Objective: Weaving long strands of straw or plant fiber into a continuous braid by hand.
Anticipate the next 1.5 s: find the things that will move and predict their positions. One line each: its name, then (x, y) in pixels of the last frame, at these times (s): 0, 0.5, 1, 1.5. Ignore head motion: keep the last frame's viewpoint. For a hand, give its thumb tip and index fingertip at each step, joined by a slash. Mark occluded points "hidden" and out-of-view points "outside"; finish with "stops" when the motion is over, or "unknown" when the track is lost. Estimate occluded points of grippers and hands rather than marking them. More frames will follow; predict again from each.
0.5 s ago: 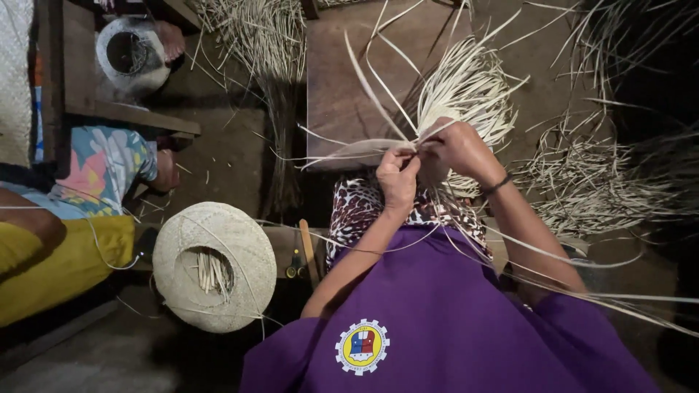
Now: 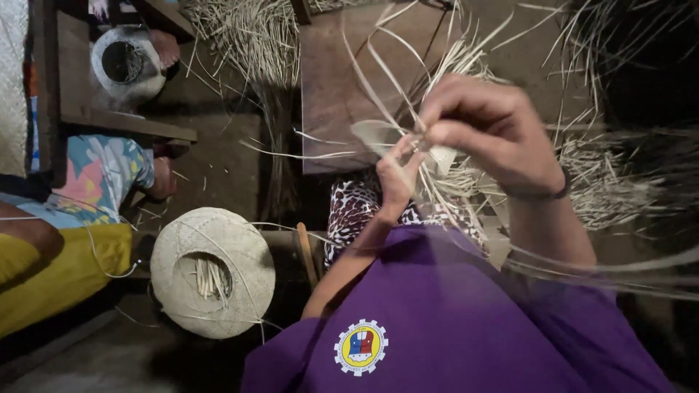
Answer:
partly woven straw piece with long loose strands: (435, 147) (444, 127) (444, 129) (436, 126)
left hand: (427, 147)/(413, 133) (430, 181)/(427, 178) (418, 154)/(419, 160) (414, 154)/(416, 150)
right hand: (417, 133)/(415, 130) (423, 190)/(421, 186) (418, 191)/(418, 189) (450, 153)/(458, 143)

